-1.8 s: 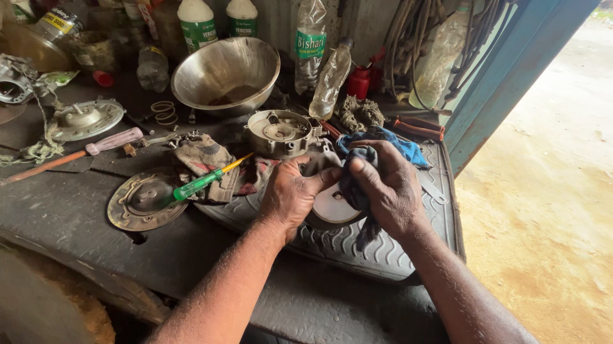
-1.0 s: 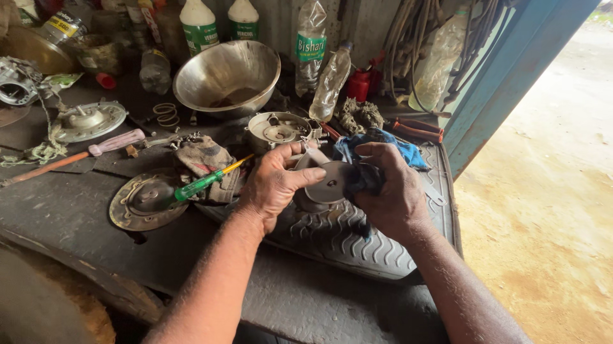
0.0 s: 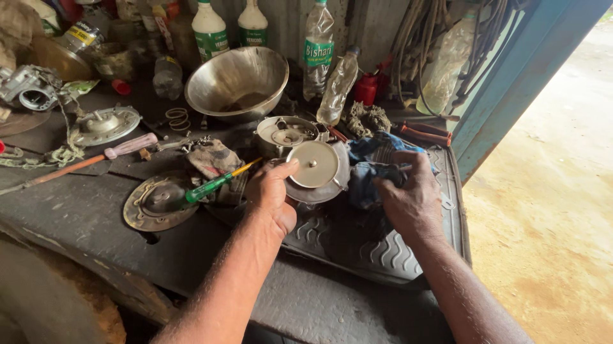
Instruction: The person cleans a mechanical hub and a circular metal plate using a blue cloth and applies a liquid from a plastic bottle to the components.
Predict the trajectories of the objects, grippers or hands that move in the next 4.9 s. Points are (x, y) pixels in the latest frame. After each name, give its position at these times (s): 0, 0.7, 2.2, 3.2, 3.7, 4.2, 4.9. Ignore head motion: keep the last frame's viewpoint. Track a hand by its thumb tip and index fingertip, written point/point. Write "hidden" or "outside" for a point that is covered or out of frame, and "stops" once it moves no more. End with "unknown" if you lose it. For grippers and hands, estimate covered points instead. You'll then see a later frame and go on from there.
round diaphragm with metal plate: (313, 167) (323, 169) (322, 150) (161, 79) (174, 132) (195, 167) (195, 165)
dark blue cloth: (375, 182) (360, 184) (443, 163) (347, 125) (312, 168) (320, 160) (398, 226)
round metal hub housing: (287, 135) (287, 135) (287, 135) (287, 135) (287, 135) (282, 130) (329, 207)
left hand: (295, 159)/(295, 151) (309, 163)/(311, 157) (314, 158)/(321, 141) (116, 96)/(122, 71) (139, 150)/(149, 142) (163, 178)/(169, 158) (166, 173)/(163, 155)
right hand: (378, 178)/(402, 155) (355, 157)/(366, 130) (493, 142)/(512, 123) (361, 90)/(356, 67) (323, 168)/(328, 158) (312, 131)/(314, 127) (399, 217)/(386, 200)

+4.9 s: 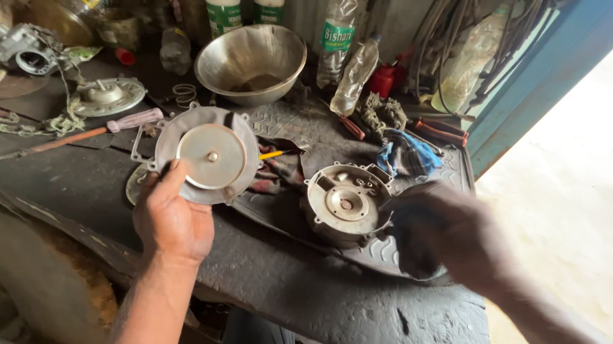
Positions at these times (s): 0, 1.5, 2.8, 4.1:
round diaphragm with metal plate: (208, 155) (354, 200) (330, 185) (332, 174)
dark blue cloth: (417, 232) (454, 225) (332, 139) (331, 152)
left hand: (178, 161)/(174, 142) (355, 172)/(351, 164) (322, 139)/(333, 138) (323, 137)/(339, 133)
right hand: (418, 223)/(406, 204) (472, 220)/(475, 201) (356, 161)/(329, 140) (346, 180)/(329, 163)

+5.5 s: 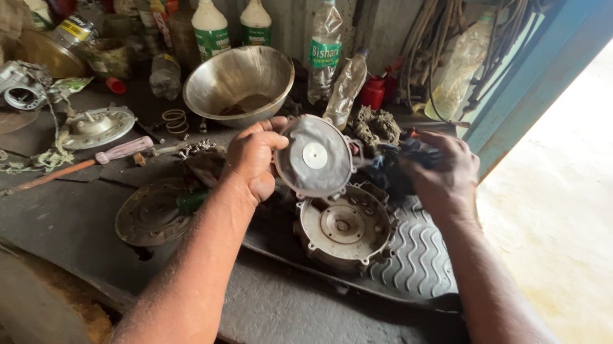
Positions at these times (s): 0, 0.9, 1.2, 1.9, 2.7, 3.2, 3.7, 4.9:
round diaphragm with metal plate: (314, 156) (356, 185) (341, 168) (322, 161) (331, 158) stops
dark blue cloth: (400, 167) (385, 170) stops
dirty brown and red rag: (206, 170) (206, 170) (206, 170) (206, 170) (206, 170) (263, 114) (281, 144) (281, 144)
small forked metal lever: (163, 151) (163, 151) (163, 151) (163, 151) (163, 151) (163, 151) (163, 151) (185, 122)
left hand: (283, 139)/(286, 121) (333, 163)/(335, 143) (317, 153)/(315, 125) (313, 166)/(297, 122) (225, 151)/(222, 149) (274, 68)/(269, 69) (129, 92)/(127, 91) (164, 113)/(156, 110)
right hand: (413, 156)/(432, 136) (389, 164)/(399, 130) (394, 158)/(402, 131) (399, 164)/(414, 139) (393, 168)/(408, 146) (392, 169)/(407, 146) (390, 169)/(404, 147) (385, 169)/(400, 145)

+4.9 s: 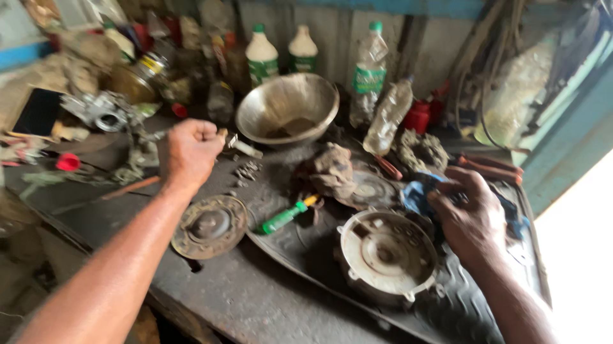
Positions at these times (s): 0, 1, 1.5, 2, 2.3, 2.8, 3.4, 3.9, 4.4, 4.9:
round metal hub housing: (387, 256) (384, 250) (402, 264) stops
small forked metal lever: (240, 145) (456, 179) (440, 203) (423, 227) (429, 230) (416, 227) (412, 231) (414, 227) (413, 233) (396, 231)
left hand: (224, 137)/(216, 135) (411, 209)/(398, 190) (380, 207)/(374, 202) (396, 225)/(405, 207) (411, 227)/(411, 220) (393, 213)/(396, 213) (380, 234)/(390, 205) (387, 247)/(391, 196) (387, 241)/(386, 201) (381, 236)/(383, 203)
right hand: (433, 196)/(450, 171) (459, 173)/(451, 160) (480, 186)/(471, 166) (444, 233)/(446, 219) (448, 232)/(450, 216) (432, 247)/(437, 230) (441, 237)/(437, 220) (440, 231)/(434, 216) (435, 239)/(437, 225) (405, 245)/(410, 238)

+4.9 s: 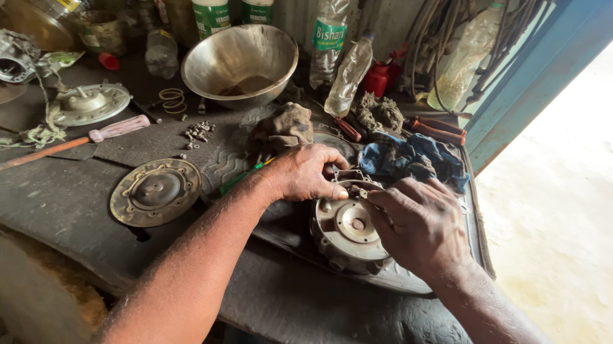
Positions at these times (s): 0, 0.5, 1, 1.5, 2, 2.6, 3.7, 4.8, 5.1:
small forked metal lever: (359, 193) (348, 193) (338, 193) (339, 198) (342, 201) (341, 196) (349, 207) (364, 209) (364, 204)
left hand: (343, 200)/(344, 168) (329, 193)/(337, 170) (325, 185)/(328, 165) (328, 216)/(314, 206) (341, 224)/(322, 211) (333, 204)/(317, 208) (355, 224)/(330, 227) (345, 199)/(352, 190) (340, 191)/(349, 188)
right hand: (368, 207)/(373, 199) (342, 206)/(342, 195) (388, 198)/(388, 190) (365, 202)/(369, 188) (364, 192)/(374, 187) (362, 196)/(377, 191) (359, 194)/(378, 193) (404, 176)/(410, 175) (398, 183)/(401, 177)

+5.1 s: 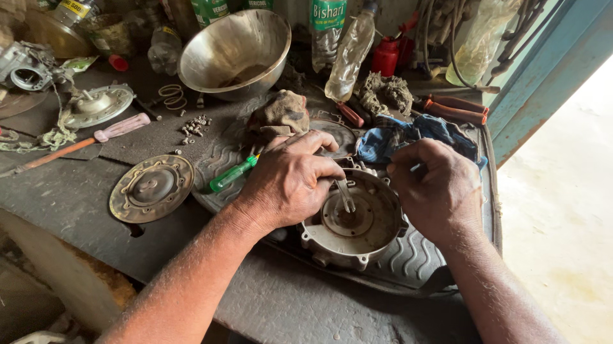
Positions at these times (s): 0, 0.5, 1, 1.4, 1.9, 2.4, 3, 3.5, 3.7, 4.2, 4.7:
dark blue cloth: (421, 139) (421, 139) (421, 139) (421, 139) (421, 139) (421, 139) (421, 139) (423, 153) (445, 149) (359, 173) (366, 173)
small forked metal lever: (345, 194) (333, 188) (334, 190) (337, 194) (349, 208) stops
left hand: (326, 180)/(337, 176) (312, 179)/(324, 176) (312, 180)/(325, 176) (311, 181)/(337, 169) (315, 184)/(344, 178) (314, 169)/(317, 162) (311, 169)/(322, 166) (315, 156)/(316, 153) (329, 168)/(330, 158) (329, 187)/(336, 167) (331, 189)/(342, 168)
right hand: (393, 168)/(396, 161) (374, 191)/(356, 173) (374, 198)/(348, 178) (393, 173)/(386, 159) (398, 170)/(392, 157) (394, 180)/(390, 176) (439, 148)/(437, 137) (445, 137)/(445, 148) (478, 116)/(469, 136) (363, 196)/(364, 185) (381, 197)/(379, 177)

